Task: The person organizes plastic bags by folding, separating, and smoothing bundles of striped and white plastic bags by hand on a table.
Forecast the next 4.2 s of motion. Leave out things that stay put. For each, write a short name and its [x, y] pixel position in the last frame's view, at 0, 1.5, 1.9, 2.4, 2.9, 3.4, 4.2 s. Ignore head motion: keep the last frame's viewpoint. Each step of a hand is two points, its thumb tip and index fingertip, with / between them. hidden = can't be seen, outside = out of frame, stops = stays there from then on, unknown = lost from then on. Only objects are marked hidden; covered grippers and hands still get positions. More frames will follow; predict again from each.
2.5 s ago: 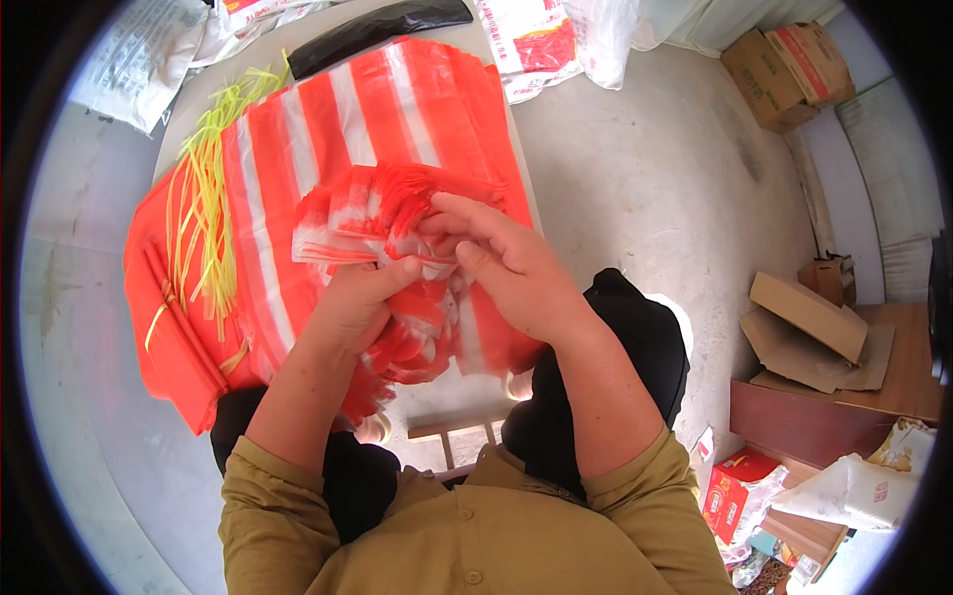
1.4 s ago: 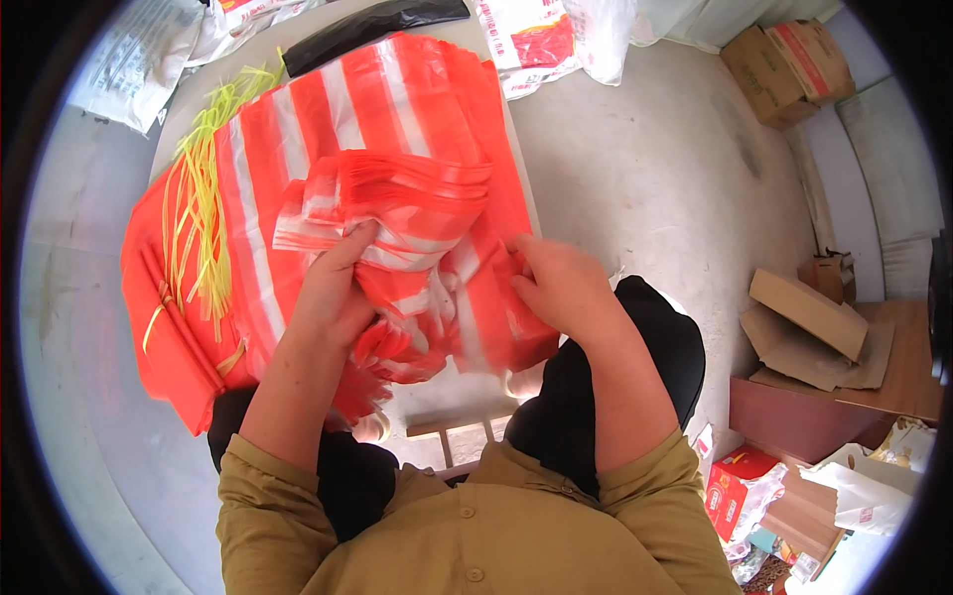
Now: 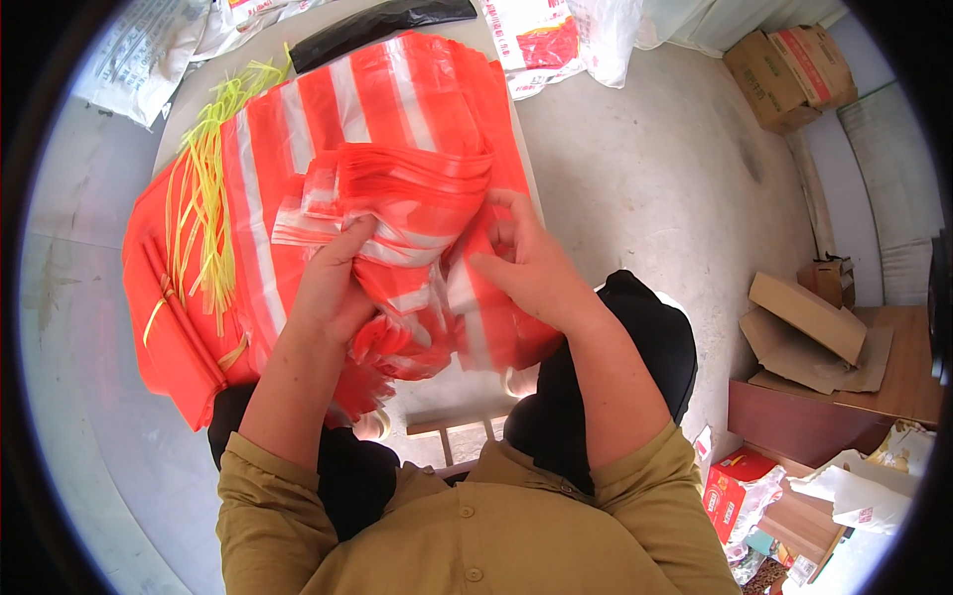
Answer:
left hand: [365, 214]/[385, 200] [377, 217]/[390, 204] [378, 217]/[390, 202] [383, 223]/[395, 207] [459, 292]/[474, 282] [492, 336]/[513, 282] [483, 334]/[522, 288]
right hand: [473, 257]/[482, 203] [526, 304]/[523, 293] [500, 322]/[492, 312] [478, 289]/[467, 285] [550, 218]/[529, 206] [560, 255]/[522, 262] [558, 267]/[535, 251]

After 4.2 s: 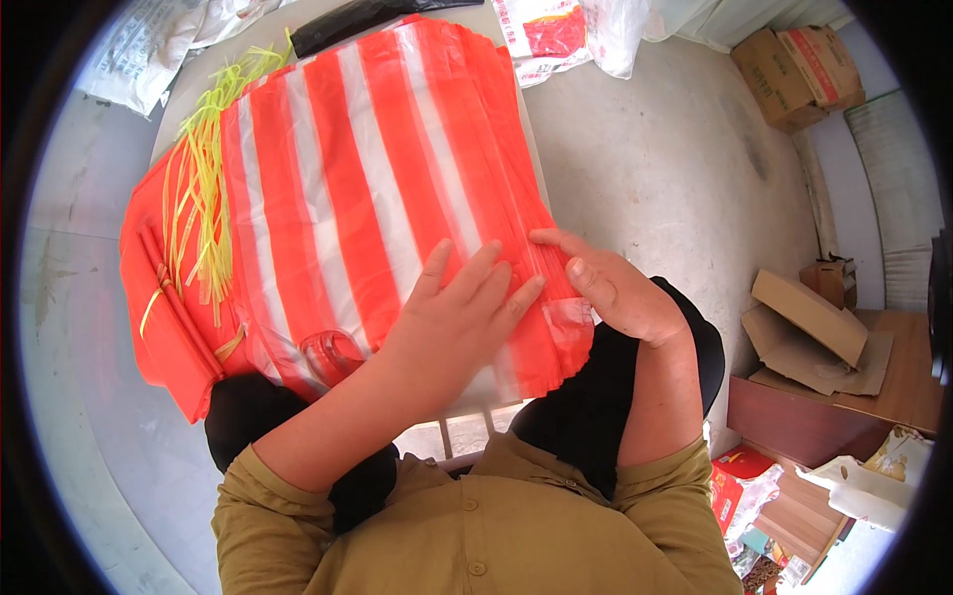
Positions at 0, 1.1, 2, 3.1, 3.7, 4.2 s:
left hand: [487, 326]/[528, 280] [499, 304]/[511, 287] [499, 346]/[514, 309] [508, 314]/[500, 293] [508, 340]/[534, 290] [478, 240]/[483, 273]
right hand: [566, 260]/[542, 242] [567, 326]/[567, 315] [569, 275]/[562, 264] [600, 236]/[579, 255] [583, 243]/[566, 263] [545, 299]/[544, 303]

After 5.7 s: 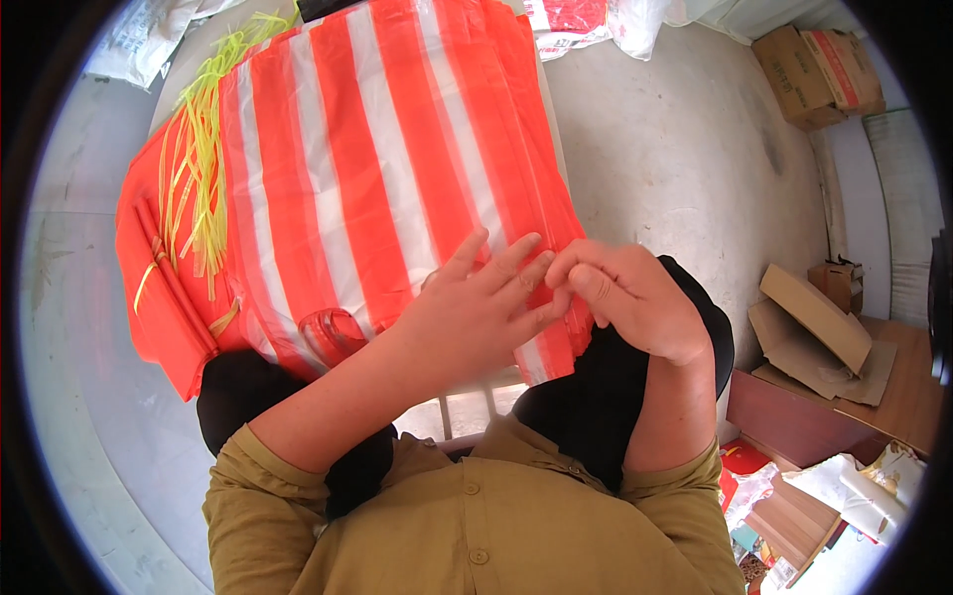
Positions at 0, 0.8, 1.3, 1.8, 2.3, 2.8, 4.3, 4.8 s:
stack of red and white striped plastic bags: [390, 176] [364, 187] [344, 193] [306, 217] [285, 235] [260, 257] [235, 255] [279, 212]
left hand: [512, 339]/[558, 297] [322, 267]/[303, 203] [237, 255]/[234, 216] [247, 270]/[262, 244] [284, 309]/[280, 262] [297, 329]/[308, 316] [289, 353]/[321, 372] [276, 263]/[255, 213]
right hand: [570, 273]/[553, 284] [514, 266]/[515, 192] [427, 316]/[376, 296] [428, 312]/[383, 275] [373, 322]/[324, 295] [371, 329]/[319, 291] [356, 264]/[354, 228] [390, 174]/[403, 150]

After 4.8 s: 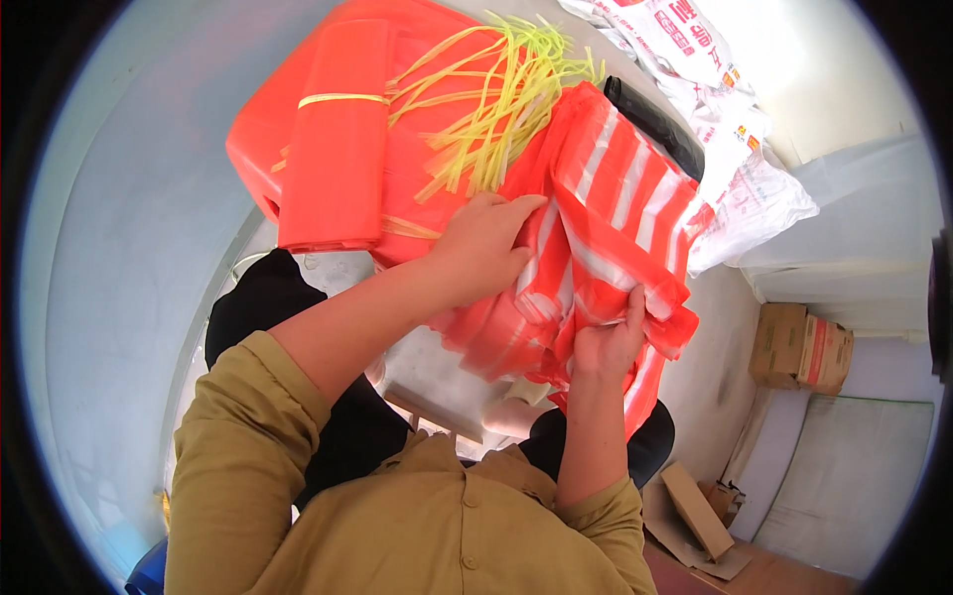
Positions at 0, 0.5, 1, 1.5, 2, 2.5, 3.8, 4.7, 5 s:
stack of red and white striped plastic bags: [599, 245] [606, 252] [605, 253] [605, 255] [596, 264] [604, 264] [540, 237] [540, 237] [533, 232]
stack of white plastic bags with red handles: hidden hidden hidden [746, 569] [746, 569] [746, 569] [637, 269] [631, 247] [633, 242]
left hand: [523, 250]/[537, 201] [574, 252]/[565, 209] [562, 264]/[559, 229] [565, 271]/[542, 228] [498, 266]/[503, 282] [495, 299]/[481, 243] [536, 258]/[523, 211] [532, 283]/[499, 242] [522, 312]/[503, 257]
right hand: [645, 287]/[637, 271] [654, 288]/[640, 265] [654, 291]/[645, 270] [649, 290]/[645, 271] [510, 348]/[508, 300] [635, 360]/[656, 334] [675, 363]/[680, 347] [691, 330]/[699, 319] [630, 323]/[644, 288]

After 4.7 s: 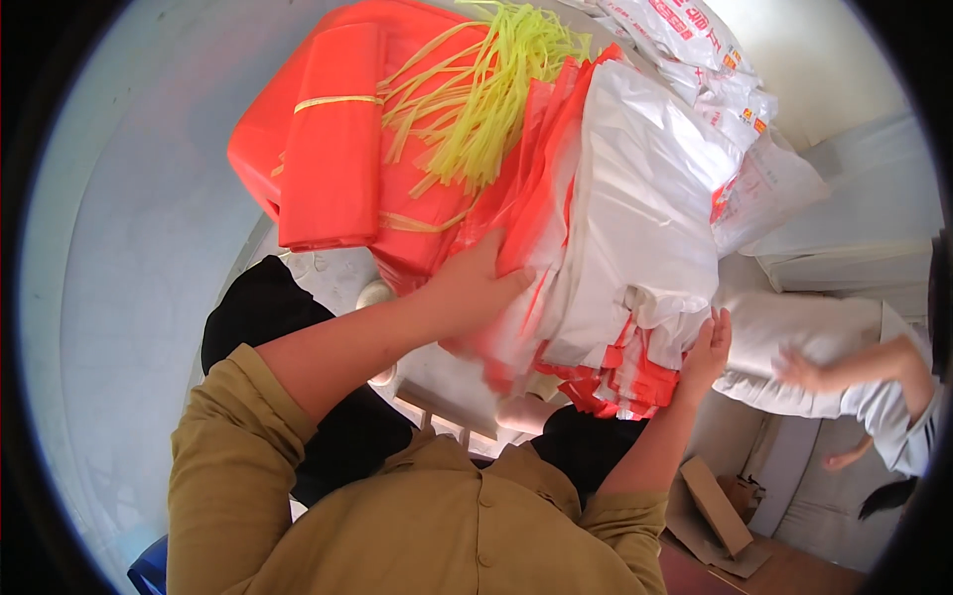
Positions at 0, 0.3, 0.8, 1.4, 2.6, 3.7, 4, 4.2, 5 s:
stack of red and white striped plastic bags: [529, 216] [522, 219] [511, 235] [517, 228] [526, 195] stops
stack of white plastic bags with red handles: [628, 231] [624, 222] [618, 214] [614, 210] [633, 218] [622, 214] stops
left hand: [526, 271]/[494, 233] [516, 301]/[496, 247] [466, 223]/[480, 213] [507, 204]/[501, 201] [557, 163]/[550, 127] [326, 170]/[310, 118] [336, 176]/[328, 131] [362, 166]/[352, 122] [384, 186]/[364, 144]
right hand: [700, 316]/[707, 305] [631, 308]/[643, 272] [522, 301]/[511, 262] [612, 300]/[612, 272] [677, 318]/[684, 299] [654, 404]/[657, 396] [663, 403]/[666, 395] [666, 391]/[664, 384] [672, 412]/[675, 401]

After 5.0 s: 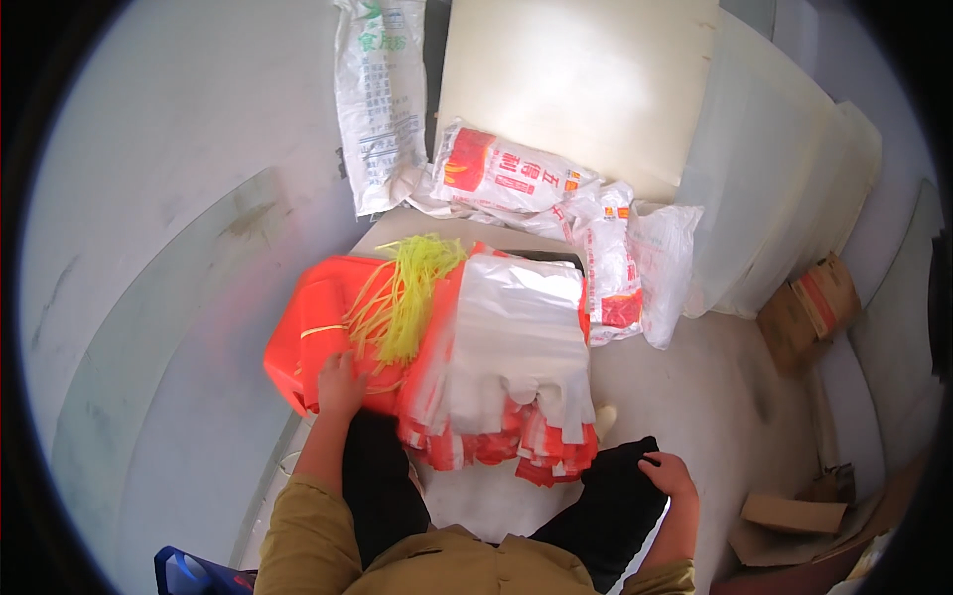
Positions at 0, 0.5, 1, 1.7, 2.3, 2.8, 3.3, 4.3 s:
left hand: [364, 375]/[347, 352] [366, 382]/[352, 362] [371, 382]/[357, 364] [368, 394]/[357, 381] [362, 390]/[349, 376] [351, 392]/[339, 377] [343, 394]/[329, 377] [317, 393]/[304, 371]
right hand: [641, 463]/[646, 456] [615, 456]/[624, 453] [605, 452]/[614, 444] [605, 461]/[610, 457] [616, 463]/[618, 461] [612, 456]/[617, 450] [607, 454]/[615, 444] [615, 418]/[622, 408]

